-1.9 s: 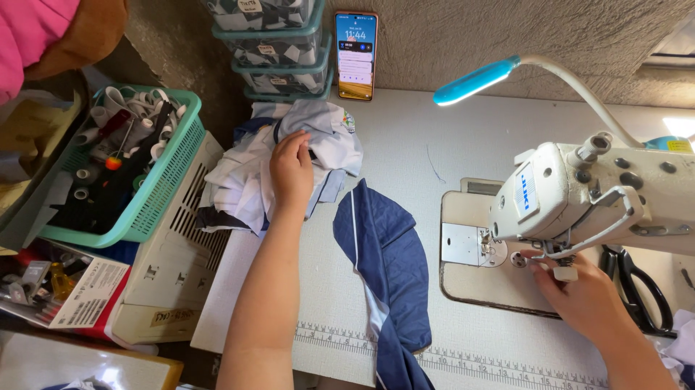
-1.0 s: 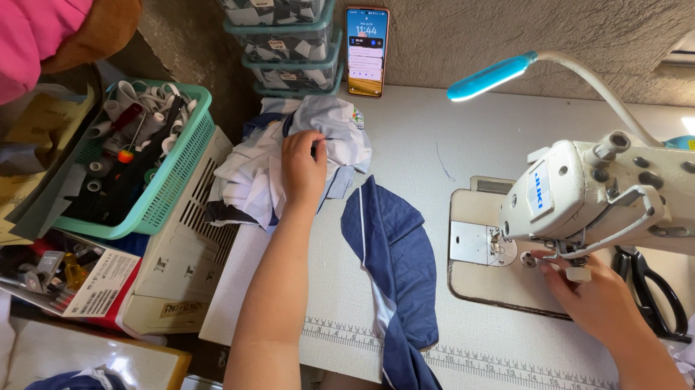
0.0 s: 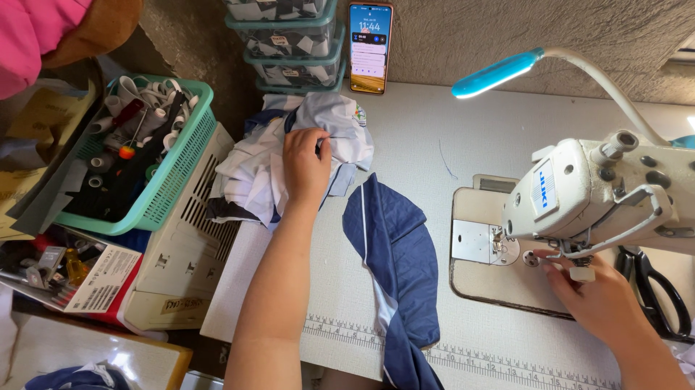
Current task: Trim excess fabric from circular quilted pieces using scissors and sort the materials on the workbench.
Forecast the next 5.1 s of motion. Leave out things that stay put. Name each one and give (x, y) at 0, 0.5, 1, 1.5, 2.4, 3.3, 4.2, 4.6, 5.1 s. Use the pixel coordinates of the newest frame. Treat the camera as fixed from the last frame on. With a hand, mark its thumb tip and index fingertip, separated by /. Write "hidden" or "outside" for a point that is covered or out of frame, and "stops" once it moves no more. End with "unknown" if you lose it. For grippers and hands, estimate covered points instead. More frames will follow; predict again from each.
pale blue and navy fabric panel: (339, 125) (339, 125) (339, 125) (340, 125) (395, 182) (407, 313) stops
navy and white fabric with logo: hidden hidden hidden hidden (323, 122) (327, 129) (322, 149) (384, 272) (384, 272)
white fabric scrap: (254, 171) (254, 171) (254, 171) (254, 171) (254, 171) (254, 171) (284, 173) (291, 173) (275, 120)
left hand: (325, 142)/(327, 137) (324, 142)/(327, 138) (326, 143)/(327, 138) (325, 143)/(327, 137) (419, 201)/(421, 199) (335, 145)/(337, 127) (333, 55)/(335, 55) (301, 131)/(310, 133) (259, 30)/(261, 33)
right hand: (554, 271)/(546, 258) (554, 271)/(543, 258) (554, 272)/(545, 259) (552, 273)/(562, 294) (551, 273)/(549, 273) (559, 276)/(544, 264) stops

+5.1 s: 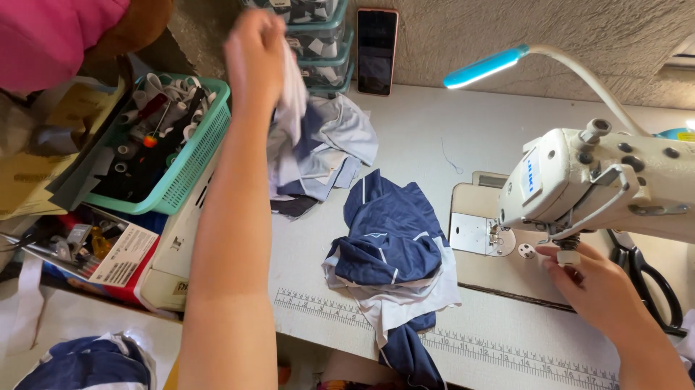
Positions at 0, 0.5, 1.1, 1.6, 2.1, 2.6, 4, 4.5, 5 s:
navy fabric strip with white piping: (408, 349) (408, 349) (408, 349) (408, 349) (399, 332) hidden hidden hidden hidden
pale blue and navy fabric panel: (406, 297) (406, 297) (406, 297) (406, 297) (426, 271) (357, 134) (399, 140) stops
navy and white fabric with logo: (386, 258) (386, 258) (386, 258) (386, 258) (388, 251) (334, 98) (367, 122) stops
white fabric scrap: (289, 108) (300, 147) (286, 36) (319, 128) (300, 120) stops
dark gray square quilted piece: hidden hidden hidden hidden hidden hidden (257, 167) (244, 172) (292, 270)
pile of pale fabric scraps: (320, 157) (320, 157) (320, 157) (320, 157) (320, 157) (320, 157) (262, 121) (272, 105) (278, 148)
left hand: (277, 26)/(279, 28) (329, 146)/(319, 108) outside (304, 124)/(314, 96) (377, 281)/(386, 252) (313, 134)/(307, 113) (229, 154)/(242, 164) (234, 170)/(243, 166) (231, 277)/(253, 252)
right hand: (551, 264)/(539, 256) (551, 266)/(540, 264) (551, 264)/(539, 256) (552, 265)/(547, 277) (554, 267)/(543, 258) (552, 262)/(544, 251) (284, 140)/(292, 136) (310, 112)/(297, 90) (305, 164)/(291, 143)

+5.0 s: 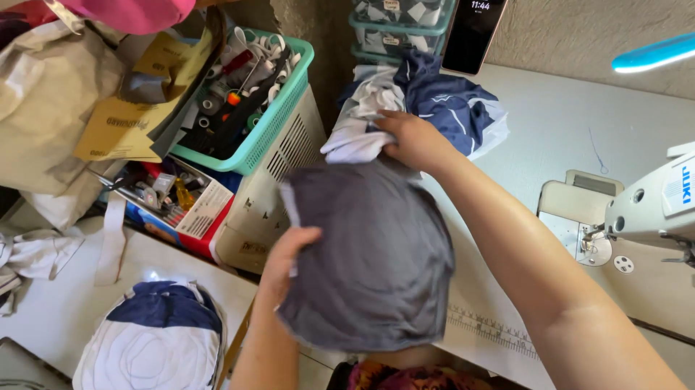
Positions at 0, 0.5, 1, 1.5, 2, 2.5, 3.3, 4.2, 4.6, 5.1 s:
dark gray square quilted piece: (367, 258) (386, 272) (389, 278) stops
black and white round quilted piece: hidden (368, 111) (350, 157) (361, 160) (318, 138) (386, 253) (386, 245) (152, 354) (153, 359) (139, 380)
pile of pale fabric scraps: (364, 128) (389, 98) (369, 127) (362, 117) (388, 93) (381, 103) (369, 142) stops
left hand: (305, 256)/(322, 232) (417, 278)/(415, 230) (316, 136)/(342, 129) (338, 155)/(344, 127) (297, 169)/(298, 117) (403, 336)/(406, 267) (326, 258)/(320, 249) (139, 329)/(78, 331) (127, 336)/(78, 331) (158, 354)/(146, 370)
right hand: (384, 147)/(371, 123) (392, 106)/(400, 113) (381, 128)/(377, 129) (380, 137)/(389, 126) (404, 106)/(411, 110) (405, 107)/(410, 111) (415, 224)/(411, 173) (423, 213)/(412, 196) (426, 214)/(416, 199) (426, 215)/(416, 203)

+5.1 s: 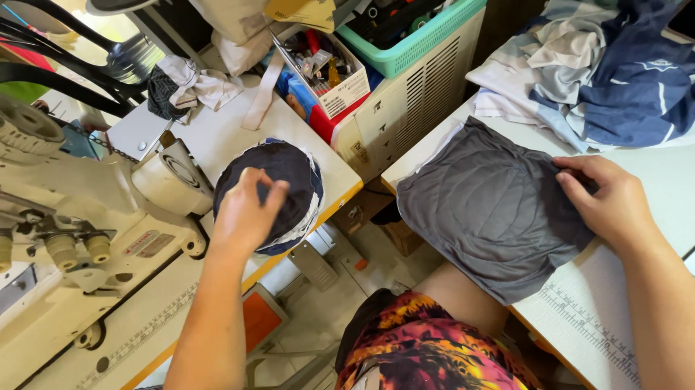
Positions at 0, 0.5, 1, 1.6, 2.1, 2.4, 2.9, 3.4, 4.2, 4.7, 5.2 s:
dark gray square quilted piece: (494, 208) (494, 208) (494, 208) (494, 208) (494, 208) (494, 208) (494, 208) (494, 208) (494, 208) (494, 224) (291, 193)
black and white round quilted piece: (264, 193) (258, 186) (273, 195) (273, 191) (270, 187) (270, 179) (391, 119) (501, 200) (497, 206) (477, 199) (284, 179)
stack of navy and white round quilted pieces: (275, 202) (275, 202) (275, 202) (275, 202) (275, 202) (277, 183) (391, 137) (500, 208) (496, 214) (481, 208) (289, 186)
left hand: (283, 181)/(269, 191) (237, 169)/(243, 169) (221, 169)/(219, 170) (289, 170)/(270, 148) (316, 232)/(299, 177) (287, 217)/(290, 183) (340, 143)/(337, 96) (439, 221)/(472, 223) (459, 194)/(427, 172) (442, 189)/(433, 153) (255, 174)/(233, 136)
right hand: (561, 177)/(555, 162) (563, 176)/(556, 162) (561, 176)/(554, 162) (562, 177)/(556, 162) (565, 175)/(558, 160) (563, 175)/(557, 162) (592, 138)/(494, 145) (532, 193)/(567, 159) (538, 210)/(595, 173) (590, 186)/(598, 169) (584, 194)/(586, 171)

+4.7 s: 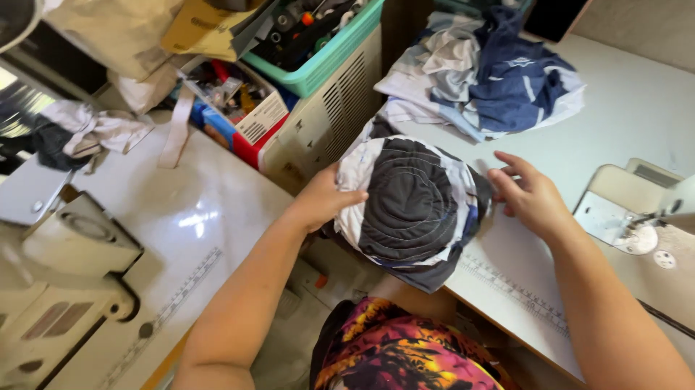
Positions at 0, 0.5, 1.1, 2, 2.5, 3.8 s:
white fabric scrap: (452, 56) (452, 56) (452, 56) (452, 56) (452, 56) (443, 35)
dark gray square quilted piece: (418, 222) (223, 228) (199, 219) (193, 212) stops
black and white round quilted piece: (404, 200) (215, 215) (194, 205) (195, 205) (190, 208) (190, 208)
stack of navy and white round quilted pieces: (410, 208) (223, 221) (203, 211) stops
pile of pale fabric scraps: (429, 85) (429, 85) (429, 85) (429, 85) (429, 85) (445, 71)
left hand: (369, 198)/(356, 165) (177, 217)/(145, 181) (227, 227)/(207, 184) (227, 181)/(198, 159) (299, 149)/(284, 112) (423, 87)/(413, 90)
right hand: (490, 173)/(494, 157) (487, 180)/(485, 160) (492, 184)/(485, 166) (492, 184)/(484, 170) (486, 179)/(485, 166) (471, 82)/(447, 70)

